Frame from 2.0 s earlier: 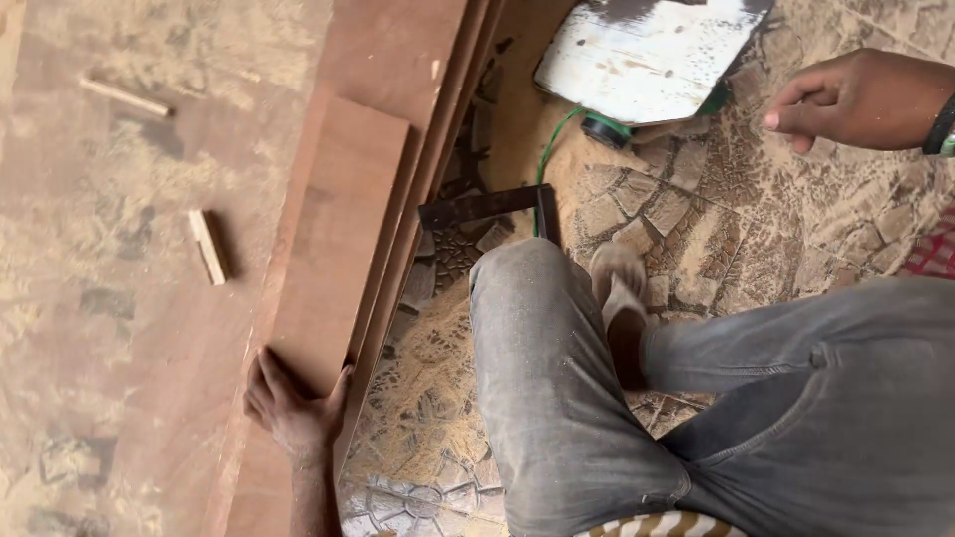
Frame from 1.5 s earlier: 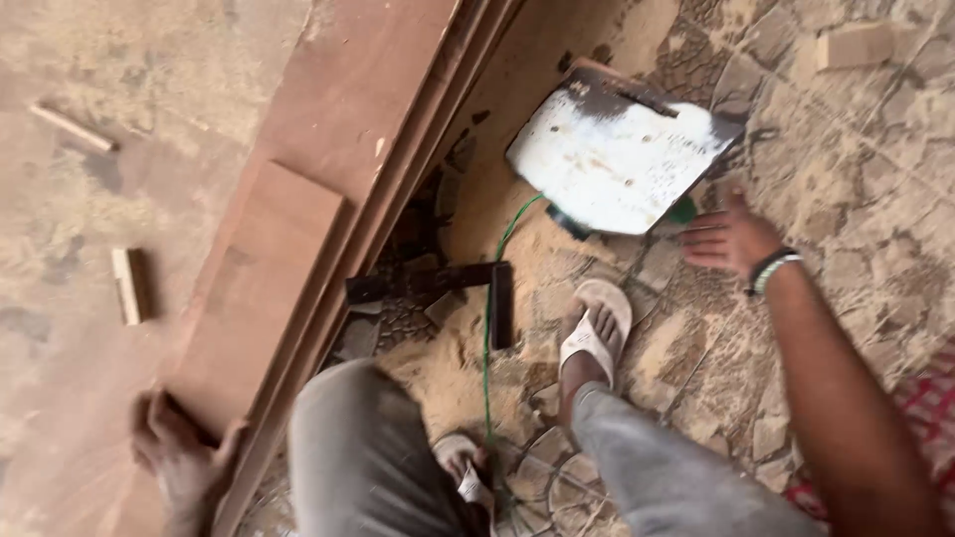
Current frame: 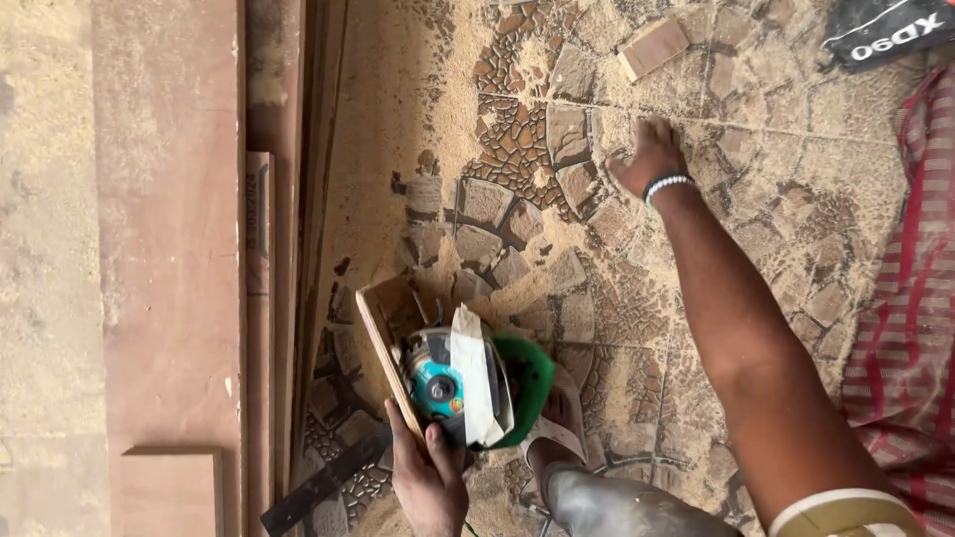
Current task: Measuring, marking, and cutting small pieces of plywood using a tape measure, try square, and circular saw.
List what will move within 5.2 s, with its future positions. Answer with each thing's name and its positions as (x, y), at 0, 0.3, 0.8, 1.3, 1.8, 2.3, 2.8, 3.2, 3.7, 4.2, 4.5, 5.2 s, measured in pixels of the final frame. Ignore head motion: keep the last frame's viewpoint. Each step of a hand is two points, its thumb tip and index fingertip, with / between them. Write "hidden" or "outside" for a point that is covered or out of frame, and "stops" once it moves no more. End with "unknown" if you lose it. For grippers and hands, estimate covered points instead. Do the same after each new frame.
green circular saw with plywood base: (455, 380) (450, 390) (461, 367) (475, 328) (505, 290) (504, 267) (509, 268) (498, 276) (502, 274) (507, 268) (497, 272) (495, 279)
small rectangular plywood block: (654, 48) (651, 43) (524, 220) (486, 318) (418, 379) (423, 353) (423, 316) (417, 334) (414, 332) (419, 339) (416, 330) (413, 330)
left hand: (428, 426)/(380, 403) (419, 421)/(375, 400) (425, 409)/(375, 384) (351, 469)/(344, 388) (406, 410)/(401, 382) (371, 366)/(401, 346) (371, 338)/(414, 321) (423, 378)/(365, 342) (415, 380)/(371, 341) (418, 385)/(375, 338) (416, 381)/(370, 337) (415, 375)/(364, 334)
right hand: (611, 164)/(644, 123) (589, 94)/(641, 41) (516, 233)/(550, 172) (476, 386)/(484, 314) (439, 368)/(427, 332) (440, 311)/(437, 252) (443, 307)/(434, 253) (366, 275)/(383, 237) (384, 227)/(365, 236) (384, 192)/(389, 231) (382, 317)/(369, 237) (387, 328)/(350, 263)

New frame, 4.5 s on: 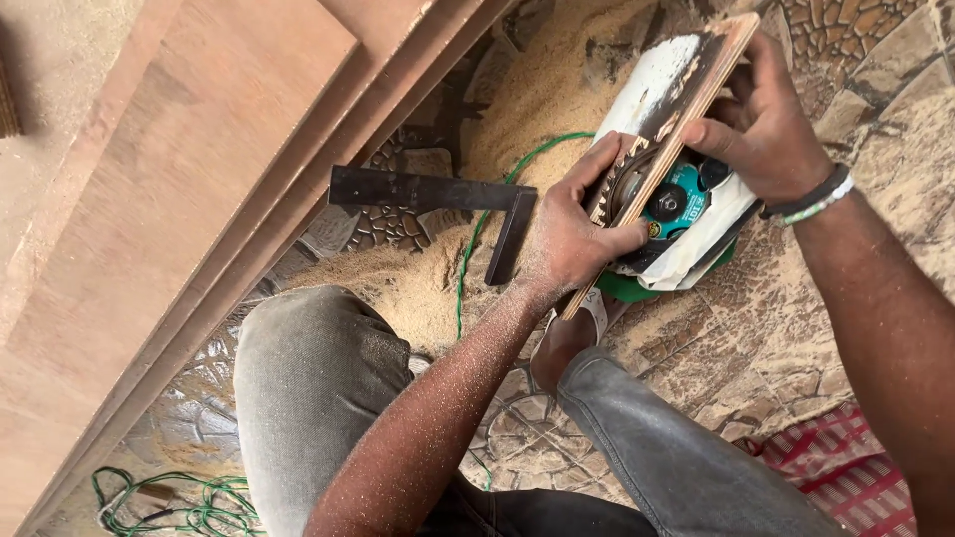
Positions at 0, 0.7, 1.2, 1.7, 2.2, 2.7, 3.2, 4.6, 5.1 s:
green circular saw with plywood base: (675, 182) (672, 192) (676, 194) (676, 196) (678, 197) (679, 201) (684, 211) stops
right hand: (692, 138)/(731, 29) (695, 156)/(704, 39) (697, 158)/(707, 42) (698, 155)/(703, 49) (699, 157)/(703, 54) (703, 158)/(695, 78) (711, 154)/(694, 99) (717, 155)/(710, 107) (713, 159)/(711, 116)

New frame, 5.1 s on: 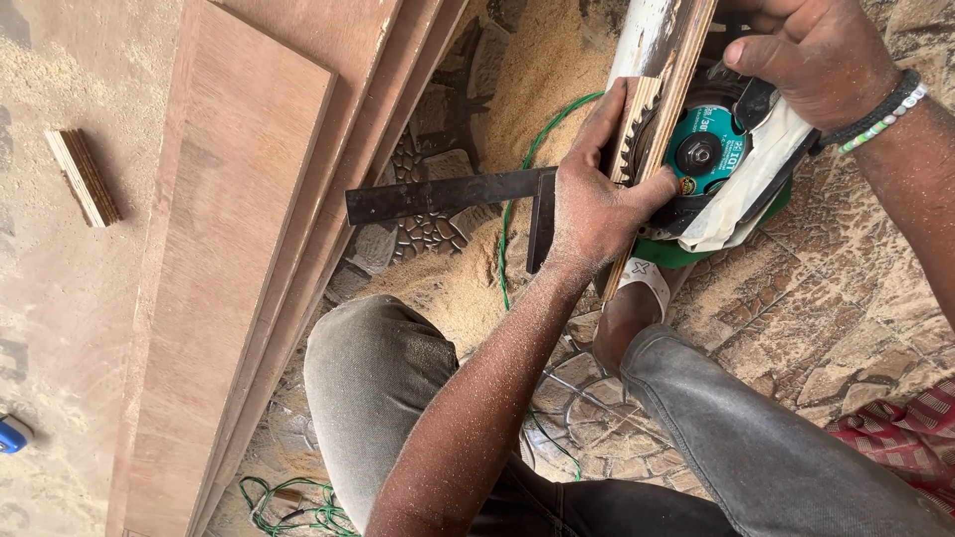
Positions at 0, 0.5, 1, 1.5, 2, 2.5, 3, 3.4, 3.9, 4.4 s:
green circular saw with plywood base: (701, 142) (703, 141) (702, 141) (705, 146) (707, 144) (698, 152) (693, 138) (802, 37) (819, 44) (759, 30)
small rectangular plywood block: (634, 122) (634, 122) (633, 123) (634, 125) (633, 128) (624, 144) (610, 94) (589, 174) (568, 250) (552, 308)
black try square: (463, 192) (463, 192) (463, 192) (463, 192) (463, 192) (463, 192) (463, 192) (460, 178) (499, 197) (169, 126)
left hand: (674, 179)/(616, 81) (672, 176)/(616, 81) (673, 177)/(615, 79) (674, 179)/(617, 83) (671, 181)/(615, 86) (664, 192)/(602, 106) (614, 110)/(603, 98) (553, 236)/(517, 228) (586, 297)/(553, 270) (316, 240)/(262, 207)
right hand: (729, 64)/(718, 15) (731, 61)/(716, 12) (731, 54)/(720, 15) (767, 65)/(707, 12) outside/(770, 60) outside/(736, 32) (794, 191)/(784, 198) (914, 92)/(904, 139) (940, 43)/(926, 65) (908, 43)/(889, 41)

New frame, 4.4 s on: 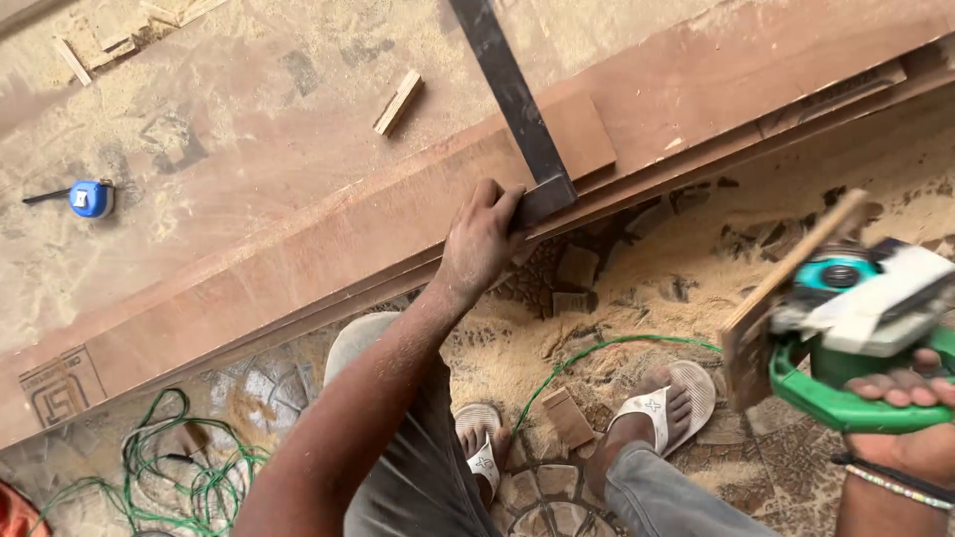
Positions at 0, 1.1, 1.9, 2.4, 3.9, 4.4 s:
green circular saw with plywood base: (848, 321) (673, 190) (732, 218) (737, 230) (797, 238) (670, 200)
black try square: (518, 112) (529, 130) (556, 187) hidden (550, 189) (553, 170)
left hand: (527, 228)/(523, 186) (523, 236)/(497, 116) (524, 239)/(514, 149) unknown
right hand: (938, 387)/(926, 378) (716, 220)/(703, 210) (850, 228)/(788, 244) (838, 236)/(803, 249) (937, 204)/(874, 234) (750, 192)/(711, 237)

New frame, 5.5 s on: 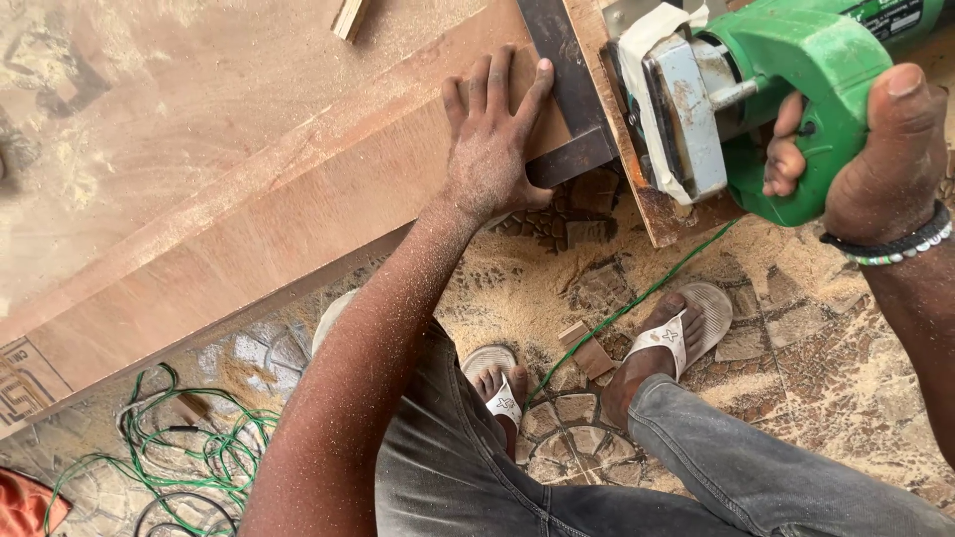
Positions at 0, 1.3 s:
green circular saw with plywood base: (746, 101) (775, 135)
black try square: (570, 87) (537, 64)
left hand: (545, 199)/(546, 61) (525, 193)/(519, 53)
right hand: (904, 91)/(789, 137) (938, 135)/(839, 168)

